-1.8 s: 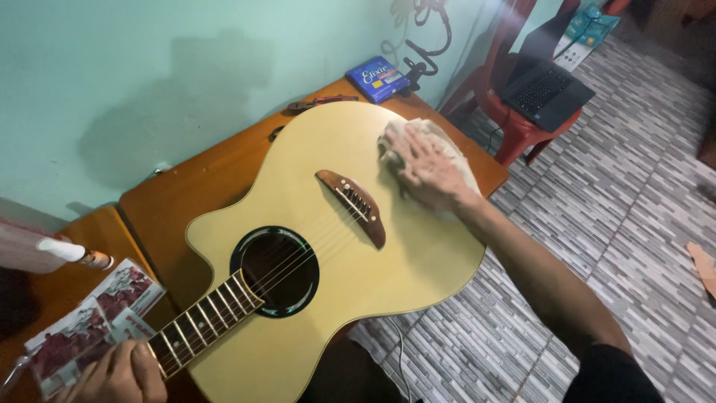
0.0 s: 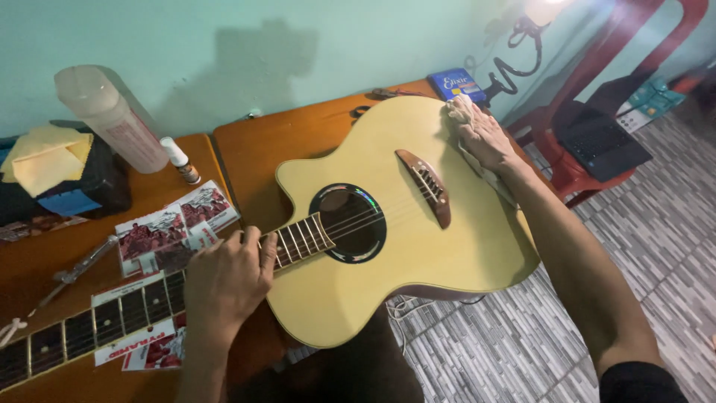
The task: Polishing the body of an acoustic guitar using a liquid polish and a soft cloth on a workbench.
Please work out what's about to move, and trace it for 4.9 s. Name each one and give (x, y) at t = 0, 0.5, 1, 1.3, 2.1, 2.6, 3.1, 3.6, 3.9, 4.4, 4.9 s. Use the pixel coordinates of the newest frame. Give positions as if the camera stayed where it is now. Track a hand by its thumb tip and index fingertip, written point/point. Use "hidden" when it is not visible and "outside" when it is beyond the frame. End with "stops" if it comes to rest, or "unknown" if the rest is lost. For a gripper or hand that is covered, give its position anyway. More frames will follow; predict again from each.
off-white polishing cloth: (474, 137) (342, 158) (442, 113) (456, 112) (306, 173) (449, 108) (280, 183) (433, 116) (441, 129) (330, 162) (446, 156)
left hand: (274, 237)/(255, 253) (270, 238)/(256, 254) (276, 237)/(259, 253) (275, 235)/(259, 250) (271, 232)/(260, 253) (272, 237)/(260, 254) (270, 232)/(254, 239) (270, 235)/(257, 254) stops
right hand: (458, 127)/(453, 108) (317, 180)/(289, 161) (449, 91)/(440, 71) (447, 85)/(433, 83) (299, 205)/(266, 173) (448, 128)/(427, 109) (282, 210)/(245, 206) (438, 134)/(418, 121) (441, 138)/(416, 110) (370, 159)/(348, 152) (440, 163)/(422, 131)

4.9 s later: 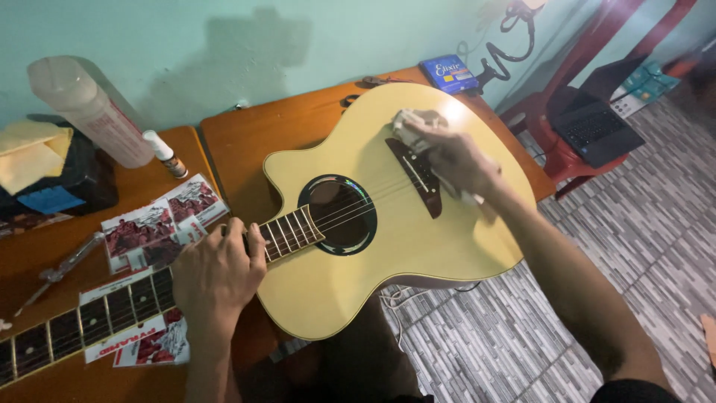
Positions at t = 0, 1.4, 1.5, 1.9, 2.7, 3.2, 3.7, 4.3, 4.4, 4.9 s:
off-white polishing cloth: (431, 146) (468, 192) (489, 212) (463, 137) (503, 234) (409, 108) (280, 159) (358, 125) (379, 131) (382, 122)
left hand: (251, 230)/(240, 244) (253, 228)/(239, 251) (255, 228)/(241, 254) (255, 224)/(244, 251) (254, 228)/(242, 263) (247, 220)/(248, 251) (256, 225)/(241, 246) (251, 228)/(246, 249) stops
right hand: (426, 153)/(406, 120) (467, 221)/(443, 183) (490, 253)/(465, 213) (453, 147)/(440, 114) (507, 265)/(478, 226) (396, 121)/(381, 97) (225, 191)/(208, 163) (333, 145)/(341, 109) (372, 104)/(376, 75) (359, 133)/(359, 103)

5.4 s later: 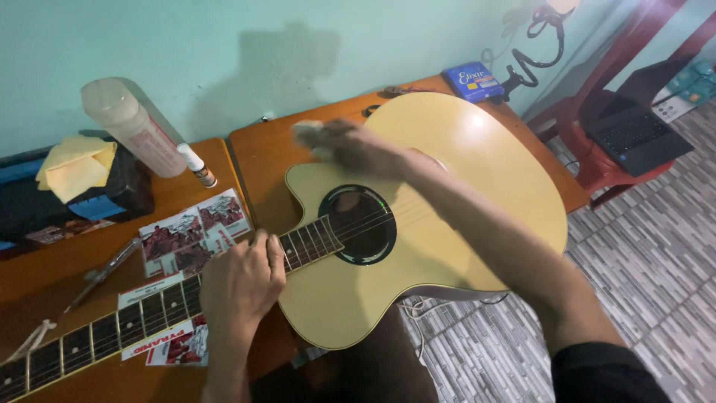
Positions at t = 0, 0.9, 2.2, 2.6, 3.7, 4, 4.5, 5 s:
off-white polishing cloth: (322, 140) (491, 203) (519, 240) (497, 209) (470, 161) (545, 232) (506, 192) (487, 150)
right hand: (332, 151)/(299, 142) (496, 215)/(470, 189) (519, 240)/(504, 217) (503, 232)/(500, 202) (472, 183)/(456, 165) (573, 243)/(568, 222) (488, 214)/(489, 172) (491, 178)/(451, 141)

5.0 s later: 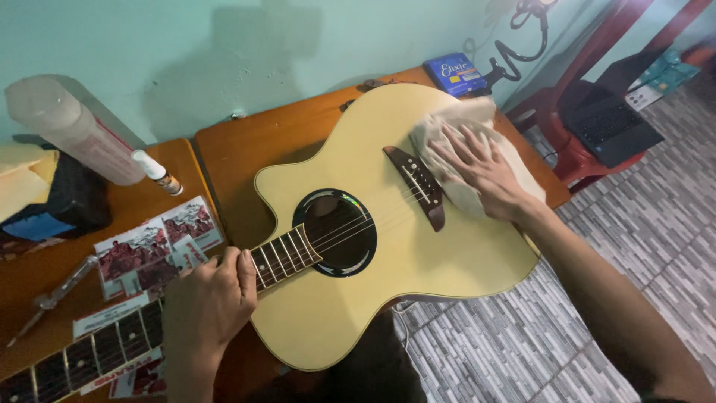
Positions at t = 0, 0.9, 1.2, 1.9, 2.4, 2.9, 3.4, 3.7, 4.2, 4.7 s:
off-white polishing cloth: (470, 154) (482, 193) (498, 215) (422, 106) (483, 214) (464, 117) (280, 180) (280, 169) (405, 119) (271, 198)
left hand: (245, 258)/(236, 280) (244, 254)/(238, 277) (244, 256)/(237, 279) (239, 252)/(235, 277) (241, 256)/(234, 285) (246, 258)/(238, 284) (229, 252)/(235, 279) (222, 253)/(233, 284) (235, 256)/(235, 282) (234, 256)/(229, 294)
right hand: (474, 182)/(432, 144) (514, 241)/(468, 194) (528, 252)/(489, 214) (428, 112)/(397, 82) (499, 259)/(471, 215) (472, 139)/(461, 108) (262, 221)/(228, 186) (318, 202)/(284, 163) (420, 136)/(385, 121) (279, 223)/(242, 224)

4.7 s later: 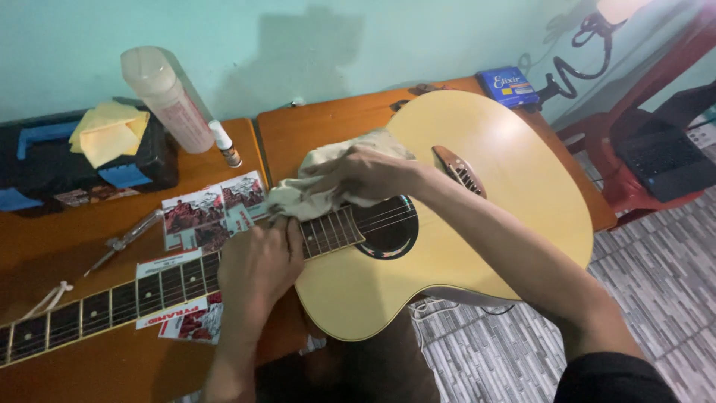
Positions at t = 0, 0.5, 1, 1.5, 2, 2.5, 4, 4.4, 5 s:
off-white polishing cloth: (333, 174) (502, 115) (362, 148) (438, 114) (373, 154) (414, 122) (518, 204) (541, 211) (478, 283)
left hand: (294, 221)/(284, 256) (296, 220)/(287, 246) (298, 220)/(283, 256) (295, 219)/(288, 240) (297, 221)/(287, 243) (292, 221)/(285, 243) (291, 221)/(282, 248) stops
right hand: (336, 198)/(305, 193) (524, 134)/(515, 115) (361, 197)/(328, 151) (443, 116)/(434, 96) (375, 151)/(357, 136) (435, 158)/(428, 101) (497, 231)/(497, 183) (538, 236)/(527, 202) (472, 318)/(454, 278)

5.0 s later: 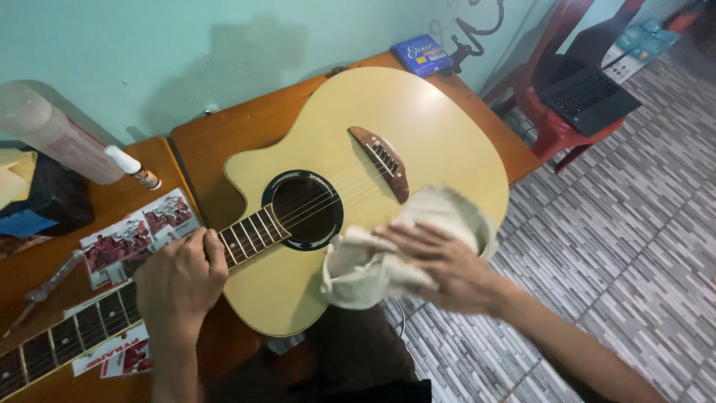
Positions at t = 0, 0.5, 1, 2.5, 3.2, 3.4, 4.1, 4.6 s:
off-white polishing cloth: (401, 252) (453, 140) (279, 303) (473, 155) (195, 198) (222, 184) (327, 118) (347, 124)
right hand: (401, 286)/(378, 253) (460, 175)/(447, 149) (272, 369)/(227, 335) (482, 172)/(475, 167) (198, 215)/(170, 188) (222, 196)/(201, 179) (338, 116)/(360, 123) (336, 122)/(347, 112)

